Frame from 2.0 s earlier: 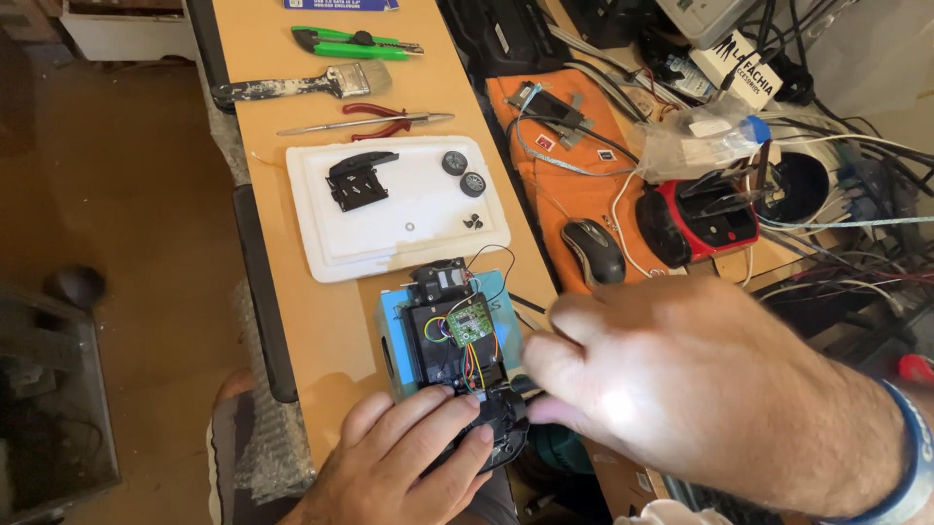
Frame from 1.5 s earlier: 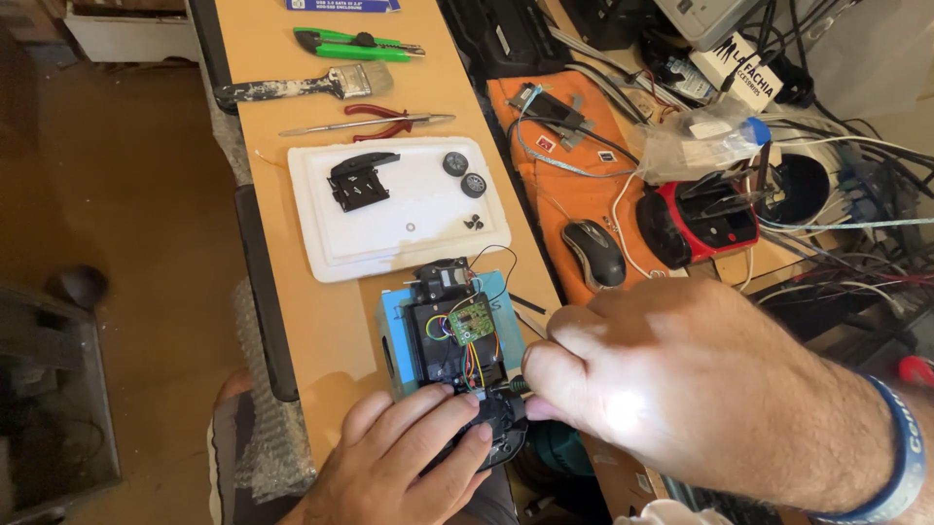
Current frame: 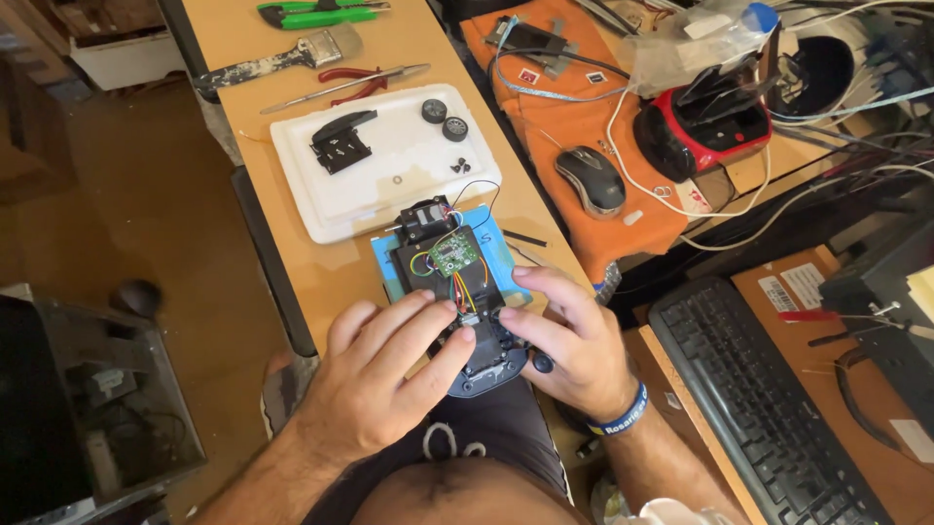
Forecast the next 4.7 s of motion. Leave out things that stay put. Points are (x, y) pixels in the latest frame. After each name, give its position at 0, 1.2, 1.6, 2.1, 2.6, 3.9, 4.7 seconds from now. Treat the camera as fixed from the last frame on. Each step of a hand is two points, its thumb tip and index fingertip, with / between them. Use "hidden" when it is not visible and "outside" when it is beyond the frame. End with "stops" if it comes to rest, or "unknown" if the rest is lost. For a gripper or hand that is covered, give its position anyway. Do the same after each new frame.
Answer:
black toy car chassis: (458, 296) (471, 321) (482, 325) (503, 300) (505, 273) (480, 234) (475, 234)
green and black screwdriver: (541, 359) (578, 372) (596, 371) (614, 301) (626, 270) (600, 222) (601, 223)
left hand: (455, 352)/(467, 336) (451, 361)/(472, 337) (467, 365)/(489, 321) (511, 317)/(490, 274) (511, 297)/(491, 244) (470, 225)/(461, 182) (470, 226)/(461, 178)
right hand: (495, 334)/(508, 311) (522, 355)/(525, 316) (529, 377)/(527, 333) (542, 306)/(564, 240) (556, 285)/(572, 224) (523, 199)/(547, 165) (535, 200)/(553, 165)

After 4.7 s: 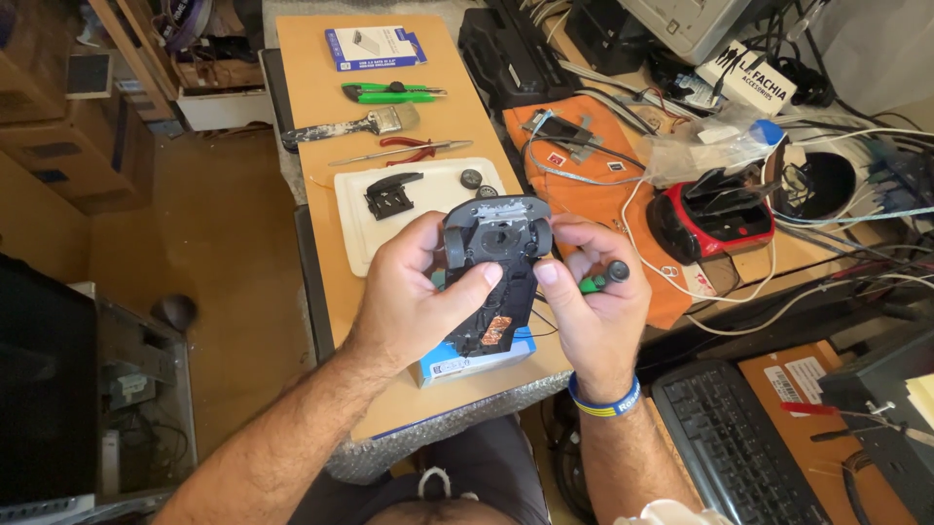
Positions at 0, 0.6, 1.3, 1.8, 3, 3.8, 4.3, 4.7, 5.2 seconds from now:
green and black screwdriver: (598, 280) (660, 293) (579, 307) (554, 298) (608, 333) (612, 345) (600, 364) (598, 371) (597, 353)
thin black plastic stick: (540, 296) (540, 296) (540, 296) (538, 294) (547, 303) (547, 326) (531, 350) (537, 350) (541, 339)
left hand: (490, 270)/(488, 231) (493, 267)/(486, 233) (486, 264)/(477, 235) (483, 266)/(473, 236) (491, 288)/(474, 250) (495, 296)/(484, 258) (492, 296)/(475, 252) stops
right hand: (545, 256)/(563, 230) (638, 272)/(602, 266) (562, 303)/(555, 285) (550, 304)/(551, 293) (548, 324)/(557, 309) (556, 341)/(573, 327) (549, 360)/(549, 345) (536, 368)/(545, 367) (531, 350)/(548, 339)

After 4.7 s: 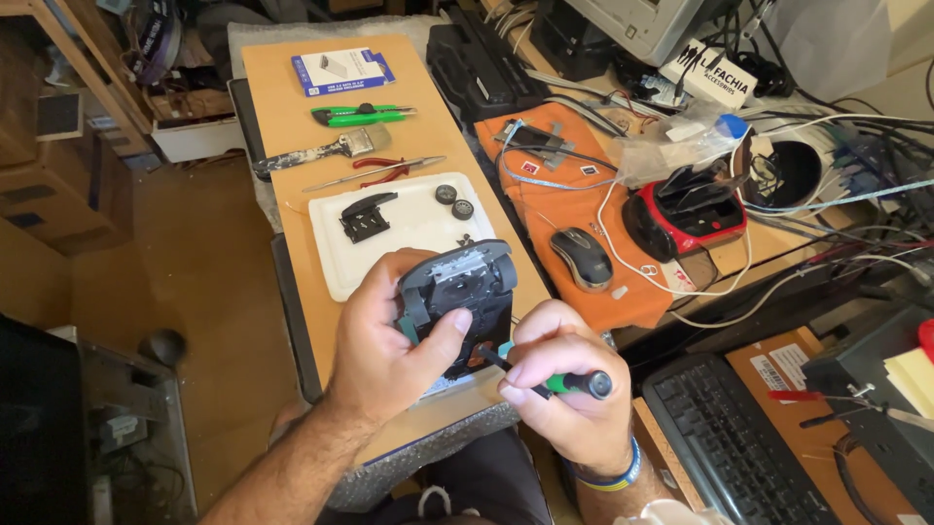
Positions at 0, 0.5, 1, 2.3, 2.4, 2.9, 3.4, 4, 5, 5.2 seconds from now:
black toy car chassis: (460, 308) (463, 308) (448, 291) (459, 310) (460, 310) (455, 295) (451, 289) (455, 290) stops
green and black screwdriver: (566, 382) (565, 363) (566, 340) (571, 357) (568, 365) (573, 360) (572, 350) (567, 337) (547, 237) (536, 226)
thin black plastic stick: (505, 366) (509, 353) (509, 310) (520, 319) (517, 327) (504, 333) (509, 323) (510, 303) (491, 229) (492, 217)
left hand: (458, 313)/(441, 269) (458, 317)/(440, 274) (443, 285)/(429, 252) (458, 319)/(445, 282) (457, 319)/(443, 276) (452, 296)/(431, 250) (445, 279)/(428, 239) (443, 267)/(438, 246) (451, 267)/(448, 253) (451, 269)/(448, 252)
right hand: (505, 384)/(514, 382) (500, 366)/(517, 352) (506, 328)/(520, 312) (530, 333)/(539, 329) (523, 340)/(533, 338) (514, 345)/(520, 331) (517, 333)/(526, 327) (523, 315)/(529, 306) (507, 228)/(503, 224) (489, 225)/(492, 207)

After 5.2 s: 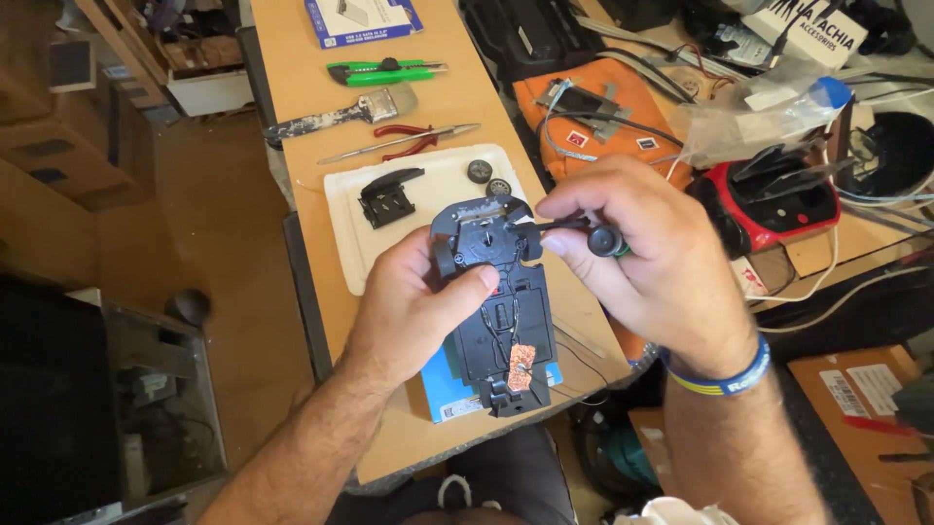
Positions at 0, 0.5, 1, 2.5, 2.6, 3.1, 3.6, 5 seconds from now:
green and black screwdriver: (609, 242) (581, 213) (576, 219) (553, 246) (552, 246) stops
thin black plastic stick: (549, 226) (516, 216) (515, 220) (496, 234) stops
right hand: (545, 238)/(550, 211) (523, 216)/(531, 191) (522, 228)/(522, 203) (512, 235)/(508, 231) stops

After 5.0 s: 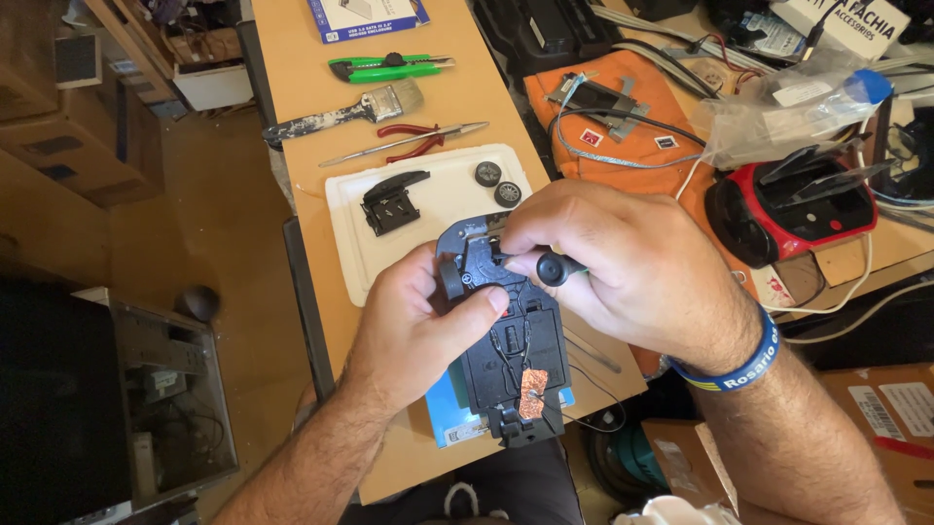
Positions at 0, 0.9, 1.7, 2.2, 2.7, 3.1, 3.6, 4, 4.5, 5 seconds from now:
green and black screwdriver: (558, 268) (814, 292) (757, 407) (737, 405) (726, 402) (728, 401) (729, 398) (728, 400) (719, 398) (710, 395)
thin black plastic stick: (499, 254) (681, 255) (681, 372) (664, 369) (655, 360) (659, 361) (662, 358) (662, 360) (653, 360) (646, 359)
right hand: (525, 257)/(513, 253) (708, 250)/(763, 233) (702, 375)/(724, 371) (681, 378)/(702, 377) (671, 375)/(693, 380) (672, 376)/(694, 381) (674, 374)/(696, 376) (673, 378)/(695, 380) (665, 374)/(685, 376) (658, 374)/(676, 374)

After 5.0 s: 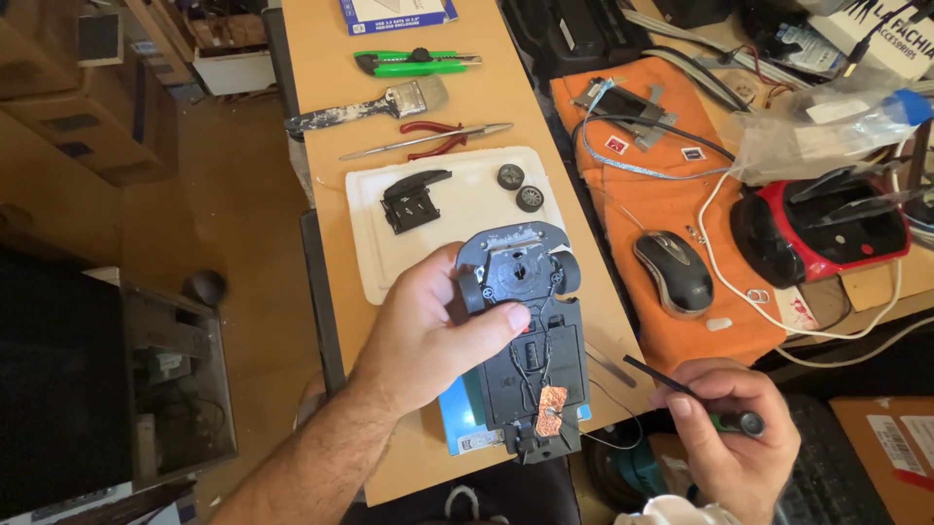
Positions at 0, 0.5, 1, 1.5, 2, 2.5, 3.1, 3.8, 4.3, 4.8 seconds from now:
black toy car chassis: (524, 338) (526, 343) (537, 354) (558, 373) (543, 375) (477, 372) (412, 381) (512, 404) (556, 402) (558, 375)
green and black screwdriver: (730, 421) (734, 418) (745, 422) (760, 433) (754, 435) (733, 423) (639, 351) (694, 409) (691, 435) (668, 411)
thin black plastic stick: (664, 379) (666, 373) (676, 375) (687, 385) (684, 388) (666, 380) (599, 328) (603, 363) hidden hidden
left hand: (522, 318)/(521, 262) (519, 320)/(522, 271) (534, 333)/(535, 273) (555, 357)/(553, 305) (544, 361)/(534, 311) (494, 392)/(458, 330) (419, 394)/(396, 327) (509, 435)/(483, 370) (553, 401)/(534, 339) (561, 395)/(532, 341)
right hand: (675, 395)/(694, 396) (676, 392)/(695, 390) (686, 393)/(706, 397) (699, 403)/(717, 405) (698, 406)/(716, 407) (678, 397)/(695, 395) (614, 348)/(624, 337) (634, 394)/(643, 371) (605, 431)/(610, 399) (585, 406)/(618, 410)

